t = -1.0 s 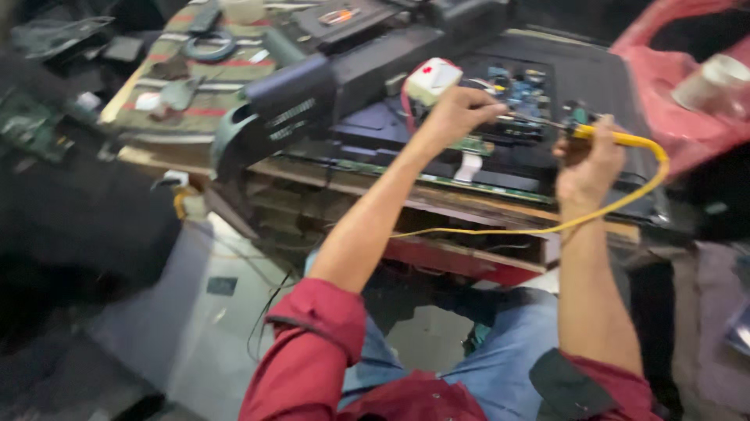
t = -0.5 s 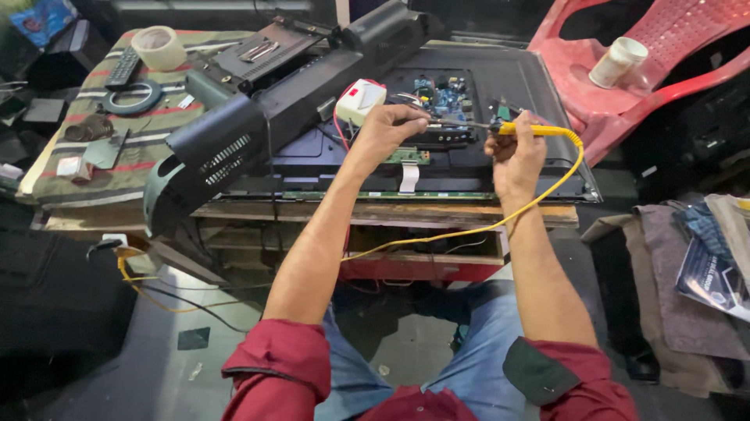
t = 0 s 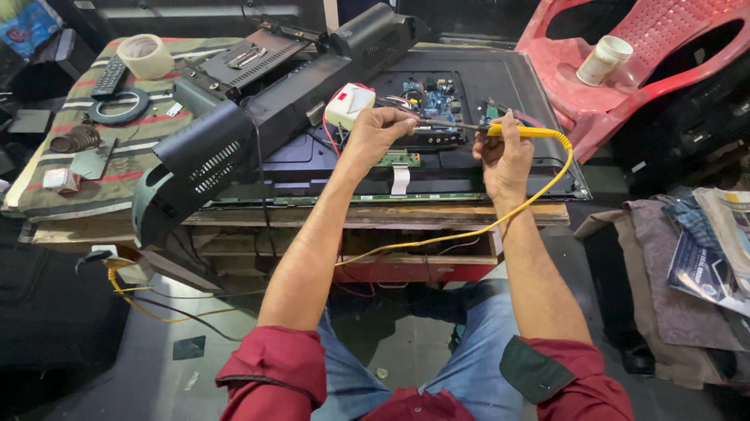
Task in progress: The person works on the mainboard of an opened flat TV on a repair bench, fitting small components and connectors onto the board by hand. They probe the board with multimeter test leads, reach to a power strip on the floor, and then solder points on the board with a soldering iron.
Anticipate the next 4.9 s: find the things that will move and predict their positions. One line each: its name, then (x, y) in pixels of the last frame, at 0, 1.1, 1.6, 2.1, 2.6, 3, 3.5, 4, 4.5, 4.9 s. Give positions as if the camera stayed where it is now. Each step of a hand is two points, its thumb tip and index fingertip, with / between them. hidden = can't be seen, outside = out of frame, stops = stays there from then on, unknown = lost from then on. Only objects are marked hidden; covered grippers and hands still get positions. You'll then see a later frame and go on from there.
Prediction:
yellow soldering iron: (493, 130) (495, 131) (512, 128) (508, 126) (507, 126) (504, 133) (478, 140) (474, 141) stops
left hand: (413, 124)/(417, 121) (410, 120)/(416, 120) (424, 123)/(425, 104) (430, 124)/(429, 115) (431, 117)/(431, 113) (428, 94)/(429, 94) (421, 87)/(422, 90) stops
right hand: (511, 117)/(497, 125) (514, 118)/(500, 127) (537, 118)/(514, 112) (523, 121)/(514, 114) (520, 122)/(512, 115) (509, 132)/(509, 122) (476, 142)/(478, 129) (469, 142)/(473, 128) stops

